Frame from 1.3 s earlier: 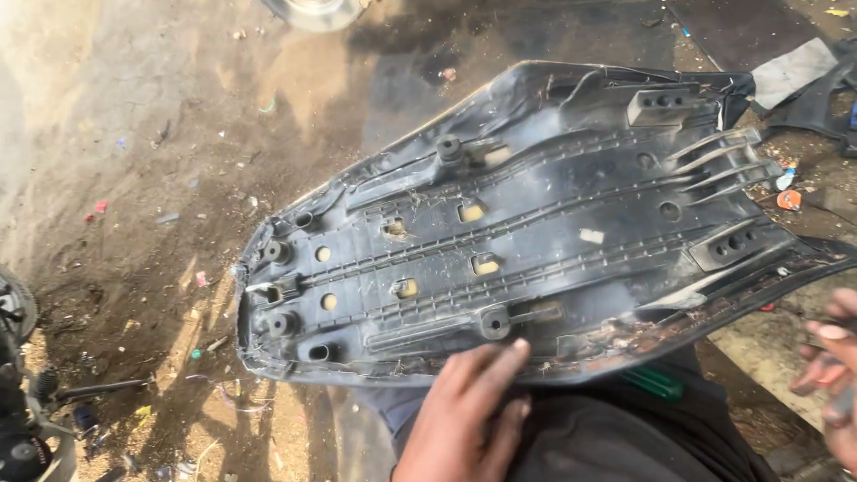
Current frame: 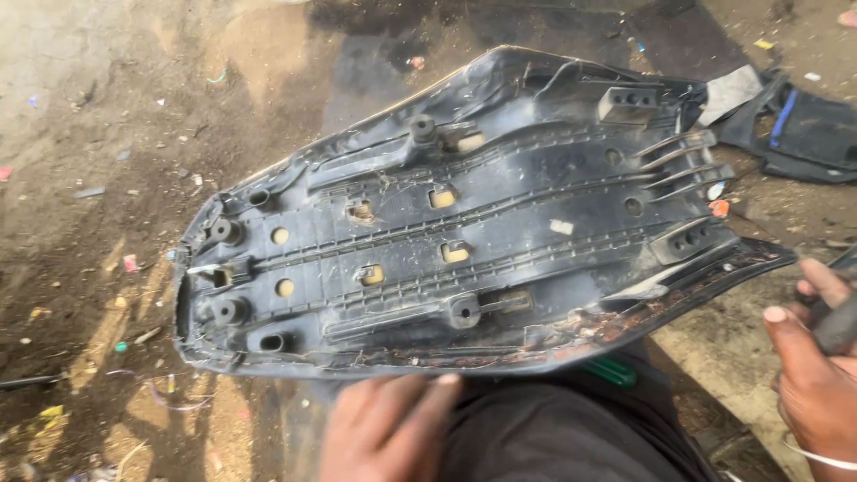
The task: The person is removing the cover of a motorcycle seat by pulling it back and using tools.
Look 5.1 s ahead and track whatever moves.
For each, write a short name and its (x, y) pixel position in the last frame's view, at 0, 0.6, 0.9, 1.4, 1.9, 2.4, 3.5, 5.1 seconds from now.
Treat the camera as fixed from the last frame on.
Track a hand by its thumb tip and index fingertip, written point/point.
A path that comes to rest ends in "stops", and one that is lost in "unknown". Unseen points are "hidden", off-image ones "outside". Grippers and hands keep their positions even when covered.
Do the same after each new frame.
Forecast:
black motorcycle seat: (462, 225) (434, 222) (513, 225) (560, 207) (562, 209) (570, 183) (591, 178) (565, 181)
long metal pincers: (836, 319) (791, 335) (725, 402) (742, 361) (711, 360) (694, 351) (674, 367) (685, 338)
left hand: (438, 417)/(454, 380) (405, 391)/(394, 356) (591, 426)/(552, 338) (648, 404)/(654, 379) (629, 383)/(652, 351) (570, 343)/(592, 322) (527, 281)/(556, 274) (657, 275)/(634, 235)
right hand: (769, 312)/(800, 277) (763, 375)/(747, 370) (719, 444)/(701, 436) (751, 416)/(741, 382) (726, 412)/(708, 366) (740, 413)/(695, 386) (694, 417)/(662, 389) (712, 406)/(683, 375)

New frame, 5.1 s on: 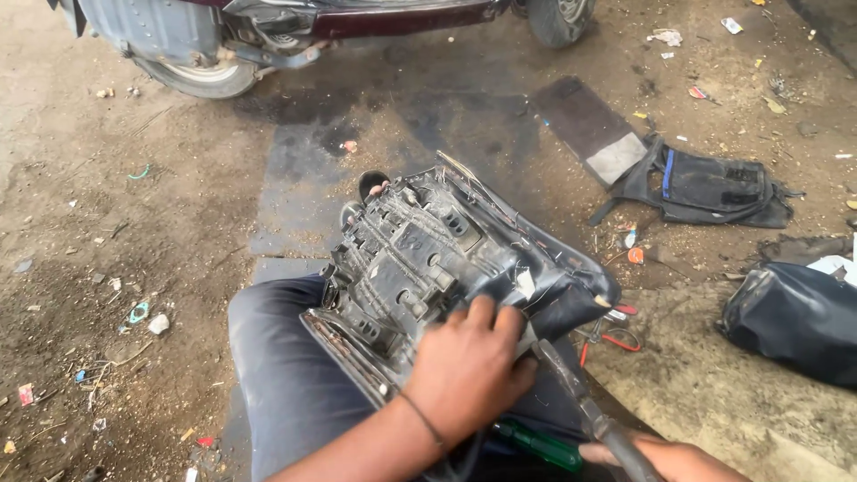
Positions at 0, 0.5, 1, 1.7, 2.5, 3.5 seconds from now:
black motorcycle seat: (442, 281) (449, 282) (453, 299) (459, 313) (449, 317) (443, 310)
long metal pincers: (587, 408) (588, 417) (589, 424) (586, 429) (598, 444) (574, 407)
left hand: (531, 367)/(506, 329) (533, 349)/(515, 337) (508, 366)/(485, 354) (521, 409)/(513, 386) (490, 409)/(499, 391) (493, 440)/(501, 421)

